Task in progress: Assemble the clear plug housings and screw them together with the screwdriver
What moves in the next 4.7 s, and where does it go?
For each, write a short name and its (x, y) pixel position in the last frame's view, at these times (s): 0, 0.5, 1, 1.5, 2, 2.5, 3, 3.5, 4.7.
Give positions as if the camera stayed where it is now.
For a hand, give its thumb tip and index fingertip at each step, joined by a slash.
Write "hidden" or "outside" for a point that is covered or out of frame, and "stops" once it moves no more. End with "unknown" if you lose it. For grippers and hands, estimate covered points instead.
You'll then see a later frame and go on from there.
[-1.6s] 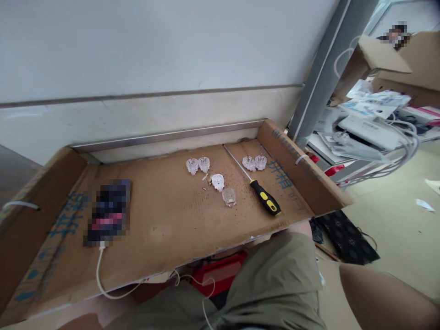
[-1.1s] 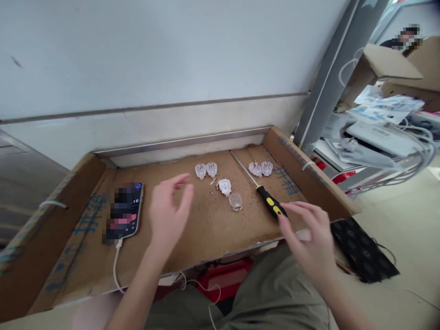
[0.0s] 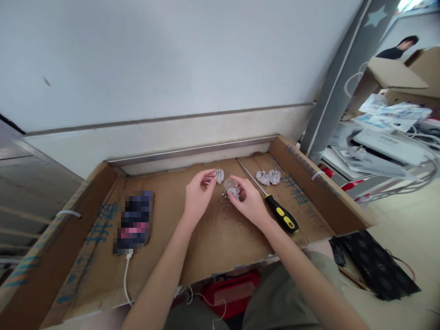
clear plug housing cover: (230, 186) (230, 186) (230, 187) (237, 185) (239, 182) (233, 184) (229, 184) (230, 186) (228, 188)
small metal plug pin: (215, 178) (223, 180) (225, 180) hidden hidden hidden hidden hidden hidden
left hand: (217, 181)/(217, 174) (225, 183)/(225, 176) (225, 180)/(227, 173) (223, 195)/(223, 193) (222, 196)/(224, 196) (224, 187)/(224, 179) stops
right hand: (232, 193)/(231, 175) (229, 193)/(228, 177) (227, 191)/(227, 175) (234, 187)/(237, 175) (236, 184)/(239, 176) (230, 188)/(233, 177) (228, 193)/(228, 177) stops

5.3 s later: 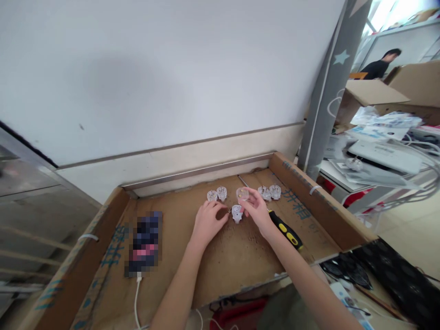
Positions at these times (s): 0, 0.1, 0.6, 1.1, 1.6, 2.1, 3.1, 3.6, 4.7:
clear plug housing cover: (243, 194) (241, 195) (239, 196) (238, 201) (237, 206) (236, 202) stops
left hand: (228, 214)/(228, 210) (228, 212)/(229, 210) (227, 206)/(229, 205) (231, 207)/(233, 203) (229, 205)/(231, 204) (231, 205)/(232, 203) (231, 205)/(231, 200) (229, 207)/(233, 205) (222, 201)/(223, 196)
right hand: (241, 196)/(241, 190) (240, 196)/(240, 189) (238, 199)/(238, 191) (233, 206)/(233, 193) (234, 211)/(233, 194) (233, 209)/(232, 193) stops

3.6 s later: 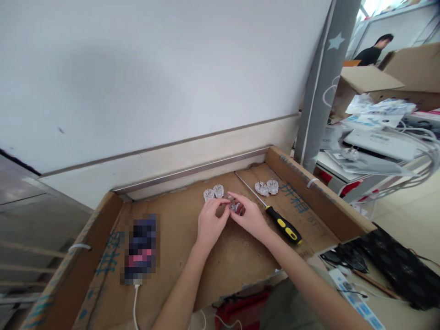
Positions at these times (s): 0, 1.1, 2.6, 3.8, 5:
clear plug housing cover: (232, 201) (231, 200) (233, 198) (235, 197) (243, 191)
left hand: (227, 206)/(230, 204) (219, 201)/(219, 195) (138, 265)/(118, 256) (127, 263)/(119, 253) (140, 253)/(129, 246)
right hand: (229, 209)/(229, 194) (229, 207)/(230, 194) (232, 208)/(231, 191) (236, 206)/(233, 190) (251, 186)/(242, 186)

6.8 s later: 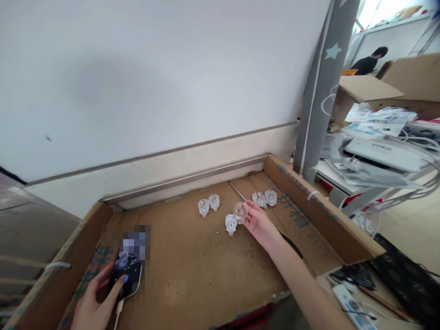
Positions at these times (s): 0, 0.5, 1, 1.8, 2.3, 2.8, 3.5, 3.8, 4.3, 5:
clear plug housing cover: (240, 210) (240, 209) (240, 210) (239, 214) (244, 209) (242, 214) (232, 216) (232, 215) (230, 212) (224, 216)
white plug base: (231, 224) (231, 224) (231, 224) (231, 224) (231, 224) (232, 220) (227, 216) (227, 216) (230, 209) (223, 213)
left hand: (123, 273)/(113, 264) (124, 274)/(114, 264) (125, 274)/(117, 264) (238, 224)/(236, 211) (224, 230)/(232, 223) (238, 233)/(230, 215) (233, 229)/(226, 209) (233, 229)/(225, 208) (228, 222)/(224, 204) (219, 214)/(222, 212)
right hand: (247, 201)/(240, 201) (248, 200)/(242, 200) (247, 202)/(242, 201) (239, 207)/(234, 205) (246, 201)/(240, 202) (242, 204)/(238, 206) (232, 214)/(233, 209) (233, 214)/(232, 207) (229, 215)/(229, 207) (227, 216)/(224, 210)

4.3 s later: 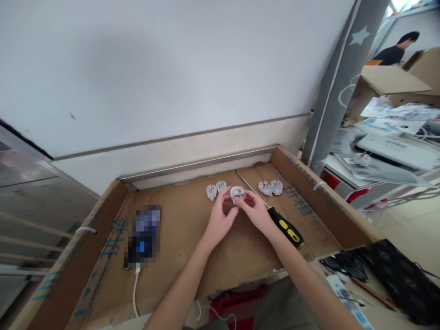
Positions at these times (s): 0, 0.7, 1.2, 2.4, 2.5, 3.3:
clear plug housing cover: (237, 196) (231, 199) (234, 204) (235, 198) (235, 201) (238, 236)
white plug base: (236, 193) (230, 197) (234, 200) (234, 195) (236, 198) (244, 239)
black and yellow screwdriver: (276, 215) (276, 215) (276, 215) (276, 215) (276, 215) (333, 217)
left hand: (235, 205)/(231, 188) (227, 196)/(229, 196) (231, 199)/(232, 199) (233, 202)/(233, 196) (232, 202)/(232, 195) (239, 234)/(243, 232)
right hand: (236, 199)/(236, 192) (234, 200)/(231, 195) (236, 199)/(234, 198) (239, 198)/(237, 190) (238, 198)/(237, 192) (333, 226)/(346, 203)

